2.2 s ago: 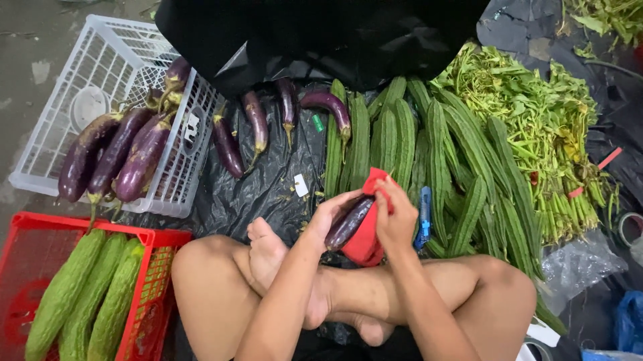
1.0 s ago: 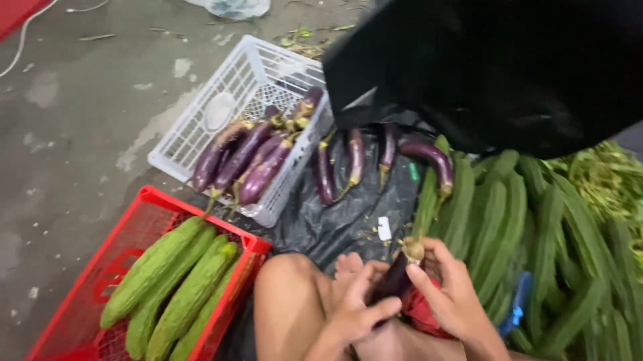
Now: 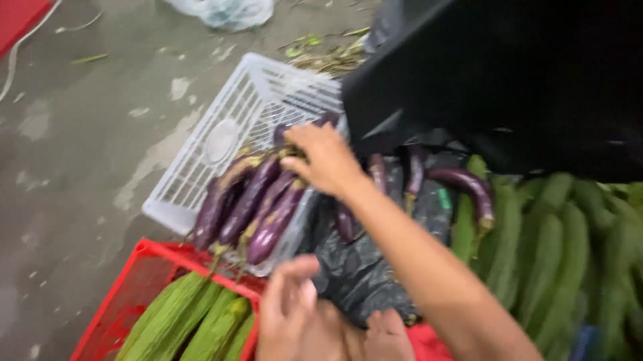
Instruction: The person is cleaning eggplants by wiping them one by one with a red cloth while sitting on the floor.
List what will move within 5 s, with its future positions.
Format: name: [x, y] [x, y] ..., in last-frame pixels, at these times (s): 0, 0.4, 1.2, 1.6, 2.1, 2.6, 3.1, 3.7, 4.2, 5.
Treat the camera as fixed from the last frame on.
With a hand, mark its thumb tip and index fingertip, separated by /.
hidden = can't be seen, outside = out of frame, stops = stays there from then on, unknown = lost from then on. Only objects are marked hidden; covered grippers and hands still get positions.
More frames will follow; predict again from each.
short dark purple eggplant: [285, 138] [283, 157] stops
curved purple eggplant: [468, 186] [454, 187] [427, 283] [425, 290] [418, 291] [417, 290] [391, 296] [393, 298] [407, 297] [425, 313]
red cloth: [427, 344] [427, 344] [427, 344] [427, 344] [427, 344] [427, 344] [427, 344] [427, 344] [433, 352] [471, 342]
left hand: [308, 293]/[309, 266] outside/[391, 344] [431, 280]/[423, 284] [417, 287]/[418, 286] [403, 279]/[404, 275] [398, 273]/[407, 279] [357, 272]/[394, 258] [377, 278]/[412, 267] [398, 280]/[386, 252] [427, 293]/[446, 280]
right hand: [287, 165]/[287, 135] [405, 211]/[411, 194] [461, 310]/[468, 296] outside [332, 321]/[340, 333] outside [432, 333]/[439, 300] [436, 328]/[435, 316] [449, 323]/[450, 318] [469, 325]/[455, 300]

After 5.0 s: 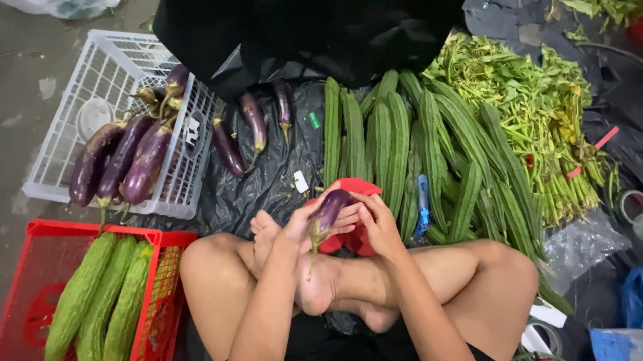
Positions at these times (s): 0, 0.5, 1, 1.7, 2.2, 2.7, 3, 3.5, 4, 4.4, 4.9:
curved purple eggplant: [329, 212] [334, 213] [327, 199] [335, 207] [344, 217] [356, 230] [353, 240] [357, 238] [350, 338] outside [336, 359]
red cloth: [354, 214] [355, 222] [357, 228] [367, 222] [365, 222] [368, 234] [368, 240] [375, 265] outside outside outside
left hand: [322, 193]/[339, 180] [333, 197]/[343, 196] [351, 197]/[348, 223] [347, 210]/[341, 202] [355, 216]/[356, 199] [367, 244]/[366, 225] [375, 244]/[365, 221] [368, 230]/[358, 221] [356, 302]/[360, 284] [365, 336]/[368, 309] [328, 307]/[348, 302]
right hand: [358, 206]/[348, 193] [357, 205]/[351, 202] [351, 211]/[349, 210] [381, 209]/[378, 204] [361, 204]/[368, 190] [369, 198]/[368, 192] [381, 187]/[375, 191] [390, 193]/[376, 202] [388, 290]/[365, 307] [356, 341]/[351, 309] outside/[340, 344]

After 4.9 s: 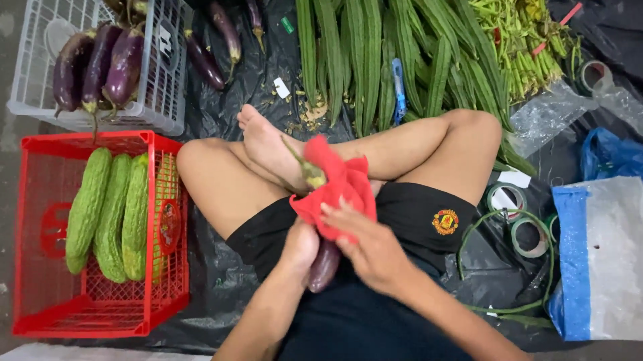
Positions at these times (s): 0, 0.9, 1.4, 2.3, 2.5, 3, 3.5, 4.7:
curved purple eggplant: [325, 246] [322, 207] [329, 199] [329, 201] [326, 201] [330, 198] [335, 196] [330, 192]
red cloth: [339, 191] [343, 182] [349, 169] [342, 159] [345, 170] [341, 163] [345, 161] [353, 193]
left hand: [314, 202]/[333, 199] [311, 170]/[328, 175] [329, 179]/[334, 165] [335, 181]/[336, 168] [332, 181]/[336, 168] [332, 176]/[332, 168] [336, 178]/[340, 169] [329, 175]/[336, 178]
right hand: [340, 241]/[325, 217] [336, 180]/[325, 167] [356, 174]/[354, 164] [341, 173]/[337, 165] [333, 185]/[330, 177] [343, 179]/[341, 168] [348, 168]/[345, 160] [330, 218]/[329, 209]

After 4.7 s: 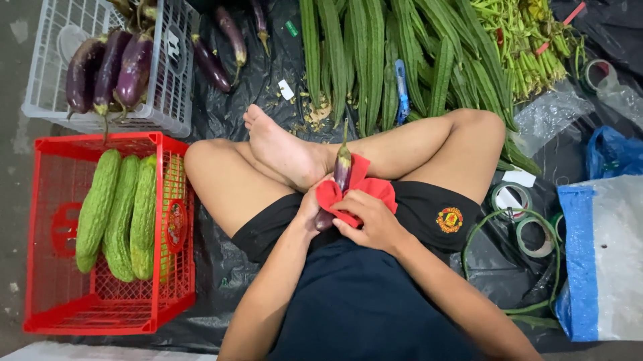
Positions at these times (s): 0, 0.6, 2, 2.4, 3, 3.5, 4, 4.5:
curved purple eggplant: [335, 193] [336, 192] [323, 201] [372, 229] [379, 202] [373, 199] [397, 211] [399, 227]
red cloth: [358, 193] [354, 185] [424, 199] [395, 213] [401, 189] [397, 191] [389, 186] [389, 192]
left hand: [333, 176]/[340, 178] [333, 180]/[339, 176] [318, 181]/[325, 170] [348, 189]/[380, 194] [379, 202]/[385, 179] [376, 208]/[378, 181] [401, 247]/[388, 227] [248, 138]/[251, 131]
right hand: [336, 218]/[334, 208] [339, 206]/[333, 204] [487, 221]/[490, 218] [401, 197]/[396, 186] [405, 176]/[406, 160] [404, 191]/[399, 179] [427, 167]/[410, 162] [430, 174]/[409, 159]

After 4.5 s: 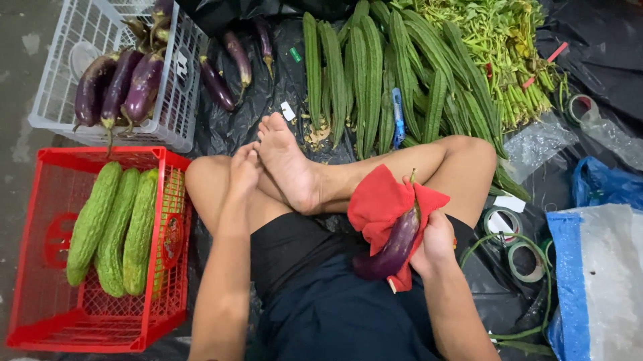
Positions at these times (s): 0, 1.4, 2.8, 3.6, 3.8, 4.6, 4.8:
curved purple eggplant: [396, 246] [398, 246] [396, 250] [393, 251] [394, 252] [375, 236] [374, 223]
red cloth: [387, 211] [387, 213] [384, 217] [384, 220] [385, 220] [388, 235] [386, 225]
small green scrap: hidden hidden [205, 145] [273, 126] [313, 131] hidden hidden
left hand: [252, 153]/[255, 146] [258, 149]/[262, 145] [208, 134]/[204, 135] [281, 133]/[278, 120] [316, 142]/[316, 126] [376, 236]/[376, 203] [372, 237]/[366, 209]
right hand: [426, 195]/[407, 180] [423, 197]/[408, 182] [422, 198]/[406, 189] [418, 201]/[403, 187] [419, 201]/[404, 187] [400, 201]/[397, 183] [396, 190]/[403, 171]

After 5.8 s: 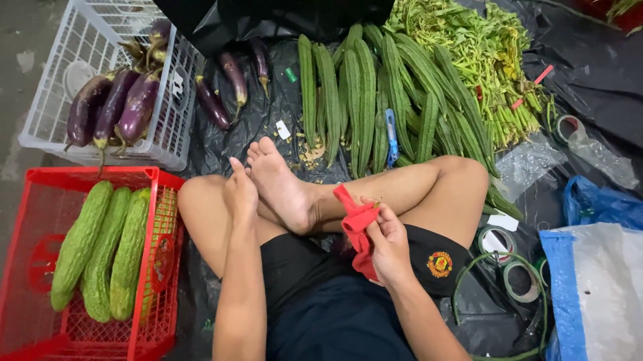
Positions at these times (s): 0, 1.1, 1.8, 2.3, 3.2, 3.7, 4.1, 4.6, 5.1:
curved purple eggplant: hidden hidden hidden hidden [347, 232] [353, 245] [371, 219] [357, 239] [357, 241]
red cloth: [359, 229] [335, 249] [324, 256] [328, 254] [348, 216] [348, 218] [366, 201] stops
left hand: [233, 159]/[256, 172] [264, 156]/[281, 166] [253, 187]/[259, 183] [236, 193]/[237, 185] [344, 216]/[346, 205] [327, 199]/[308, 203] [371, 229]/[353, 219] [347, 217]/[355, 219] [349, 213]/[356, 228]
right hand: [367, 214]/[363, 199] [339, 250]/[329, 232] [320, 278]/[300, 261] [330, 271]/[312, 255] [361, 199]/[357, 191] [381, 208]/[369, 208] [410, 201]/[393, 199] [393, 202]/[380, 202] [394, 202]/[385, 193]

